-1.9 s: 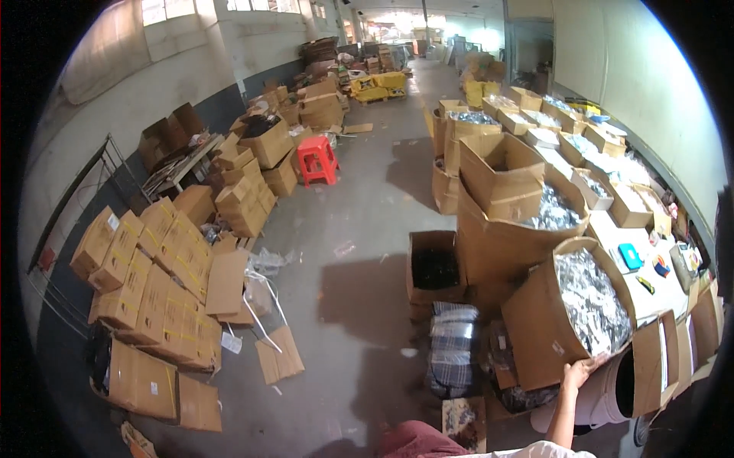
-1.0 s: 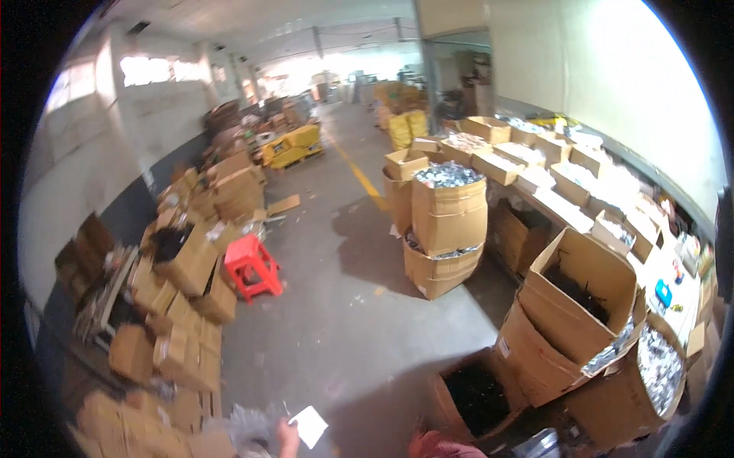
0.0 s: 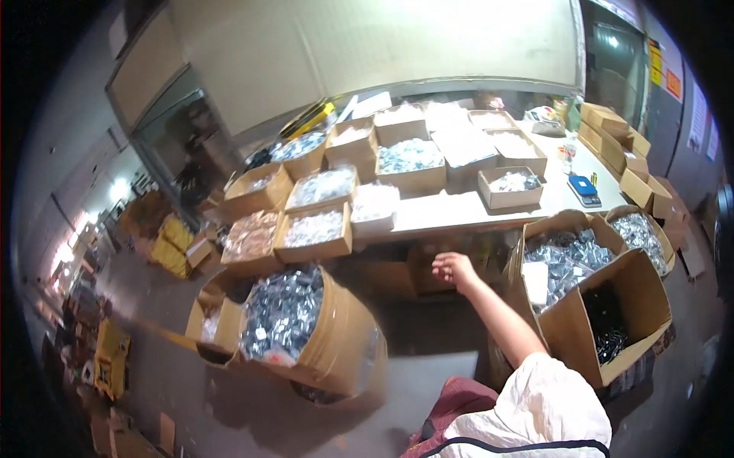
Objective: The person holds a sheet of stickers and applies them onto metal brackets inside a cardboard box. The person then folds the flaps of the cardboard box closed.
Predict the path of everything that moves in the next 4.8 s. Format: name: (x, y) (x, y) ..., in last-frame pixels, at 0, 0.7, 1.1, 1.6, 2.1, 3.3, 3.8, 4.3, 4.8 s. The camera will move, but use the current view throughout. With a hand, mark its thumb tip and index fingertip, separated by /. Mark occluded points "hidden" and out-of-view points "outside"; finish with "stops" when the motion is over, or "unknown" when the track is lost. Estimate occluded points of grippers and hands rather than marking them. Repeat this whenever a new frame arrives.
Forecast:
white sticker sheet: hidden hidden hidden hidden (410, 339) (567, 448) (637, 410) (666, 378) (667, 337)
clipboard with papers: (463, 143) (465, 150) (531, 146) (584, 194) stops
left hand: (338, 415)/(331, 411) (390, 282)/(383, 281) (408, 269)/(401, 268) (419, 275)/(412, 273) (397, 333)/(393, 329) (576, 435)/(572, 430) (644, 400)/(640, 395) (669, 369)/(664, 366) (667, 331)/(662, 332)
right hand: (440, 264)/(437, 257) (464, 162)/(464, 163) (553, 162)/(548, 163) (627, 201)/(621, 204) (635, 179)/(631, 181) unknown

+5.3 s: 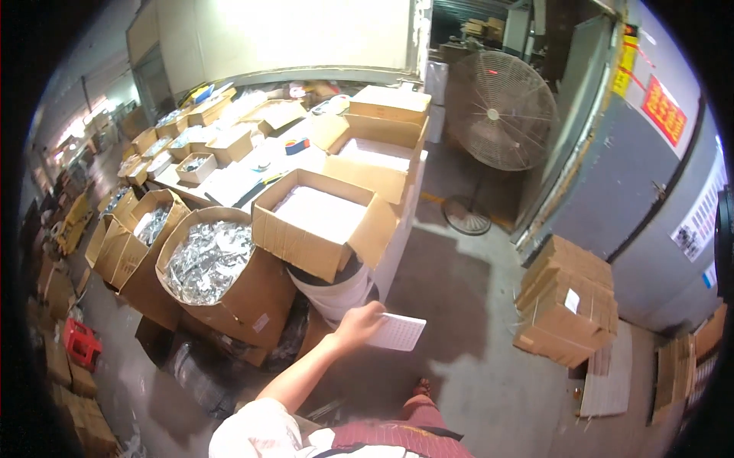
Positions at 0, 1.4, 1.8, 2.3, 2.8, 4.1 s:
white sticker sheet: (397, 332) (335, 184) (344, 156) (353, 168) (350, 174) (356, 191)
left hand: (387, 319)/(383, 311) (334, 189)/(328, 194) (343, 170)/(341, 162) (340, 166)/(336, 167) (339, 172)/(336, 176) (333, 183)/(337, 187)
right hand: outside (429, 189)/(434, 189) (386, 151)/(372, 152) (362, 158)/(359, 157) (345, 161)/(337, 154) (381, 178)/(379, 179)

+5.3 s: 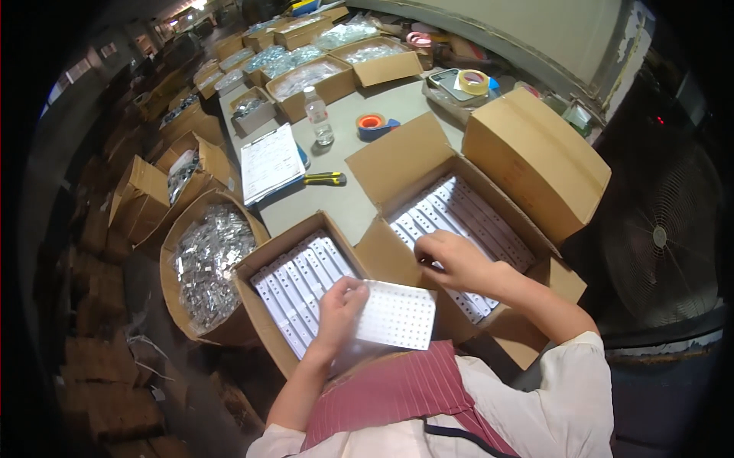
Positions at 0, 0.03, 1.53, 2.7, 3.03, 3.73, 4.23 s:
white sticker sheet: (395, 315) (396, 316) (392, 311) (393, 307) (389, 304) (386, 296) (381, 296)
right hand: (429, 269)/(427, 259) (418, 276)/(416, 265) (469, 255)/(473, 248) (406, 296)/(399, 269) (410, 285)/(411, 272) (422, 271)/(414, 262) (460, 236)/(450, 231)

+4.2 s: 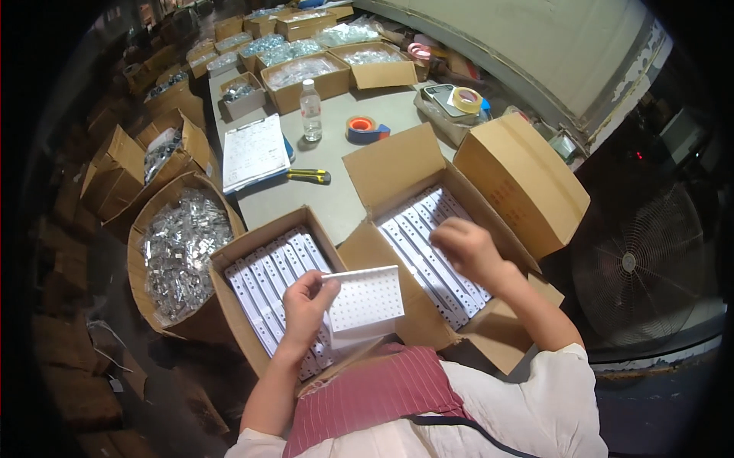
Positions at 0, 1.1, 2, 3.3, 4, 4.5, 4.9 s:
white sticker sheet: (365, 299) (371, 301) (365, 305) (361, 299) (357, 296) (349, 288) (346, 285)
left hand: (336, 283)/(336, 286) (342, 285)/(344, 286) (343, 290)/(339, 294) (337, 283)/(333, 286) (331, 280)/(329, 282) (322, 275)/(320, 279) (318, 274)/(316, 276)
right hand: (447, 246)/(438, 241) (472, 256)/(468, 249) (392, 276)/(385, 266) (482, 249)/(479, 240) (483, 238)/(481, 234) (492, 238)/(481, 231) (489, 242)/(479, 237)

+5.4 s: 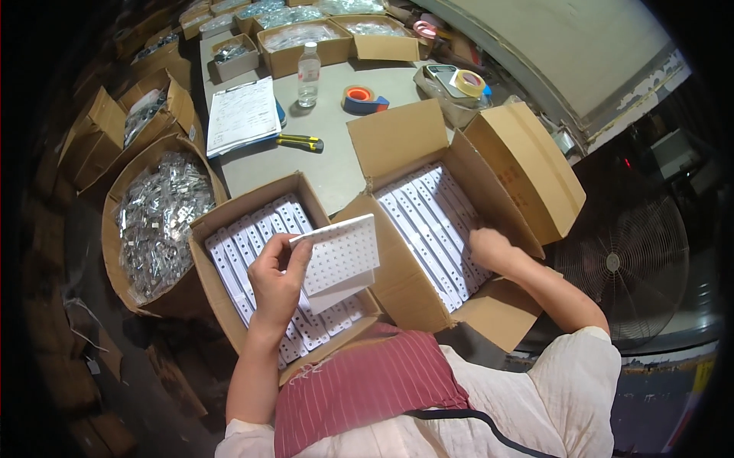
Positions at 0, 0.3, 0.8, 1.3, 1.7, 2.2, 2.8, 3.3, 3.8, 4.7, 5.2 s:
white sticker sheet: (338, 255) (347, 262) (344, 256) (338, 252) (305, 231) (257, 220) (176, 225) (235, 221) (236, 228) (237, 227) (241, 218)
bundle of white metal brackets: hidden hidden hidden (462, 213) (470, 215) (476, 226) (315, 252) (311, 261) (325, 261) stops
left hand: (308, 245)/(306, 248) (315, 249)/(313, 253) (302, 249)/(301, 250) (301, 247)/(299, 246) (269, 230)/(268, 230) (220, 232)/(224, 229) (179, 242)/(185, 230) (201, 230)/(213, 212) (200, 236)/(216, 218) (199, 231)/(211, 217) (200, 229)/(210, 215)
right hand: (476, 250)/(477, 245) (460, 287)/(437, 276) (485, 254)/(491, 238) (486, 237)/(493, 225) (485, 255)/(501, 245) (495, 259)/(496, 243) (343, 311)/(351, 272) (303, 278)/(317, 233) (298, 249)/(309, 212) (470, 266)/(479, 230) (467, 264)/(481, 236)

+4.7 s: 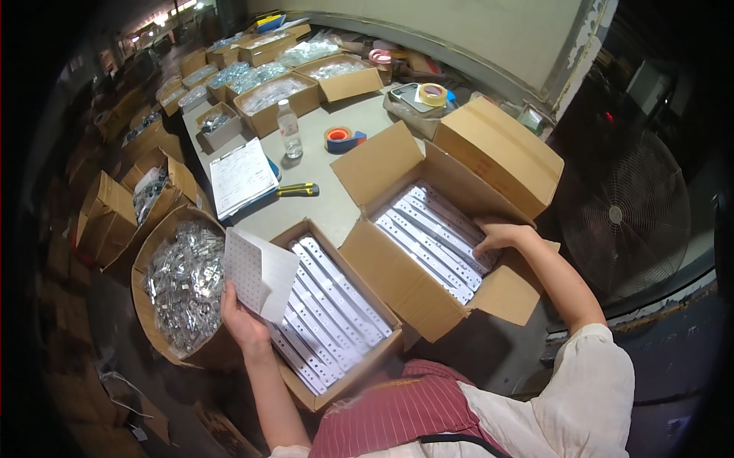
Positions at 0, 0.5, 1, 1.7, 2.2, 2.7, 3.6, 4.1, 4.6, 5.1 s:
white sticker sheet: (259, 274) (261, 266) (234, 277) (240, 277) (245, 273) (239, 276) (248, 276) (255, 273) (233, 280) (187, 351)
bundle of white metal brackets: (447, 223) (444, 217) (402, 254) (316, 302) (328, 299) (326, 304) (326, 304) (326, 304) (326, 304) hidden
bundle of white metal brackets: hidden hidden hidden hidden hidden hidden (431, 239) (423, 236) (423, 235) (297, 316)
left hand: (227, 283)/(235, 269) (228, 281)/(234, 268) (217, 290)/(228, 277) (223, 287)/(233, 271) (223, 287)/(233, 270) (222, 288)/(230, 270) (223, 285)/(234, 270) (226, 283)/(233, 269) (217, 292)/(223, 278) (196, 347)/(195, 343)
right hand: (474, 260)/(475, 226) (472, 260)/(479, 230) (440, 321)/(433, 267) (333, 351)/(347, 316) (335, 339)/(319, 298) (317, 331)/(311, 276) (449, 293)/(456, 250) (454, 267)/(454, 236) (458, 286)/(461, 240) (300, 350)/(315, 316)

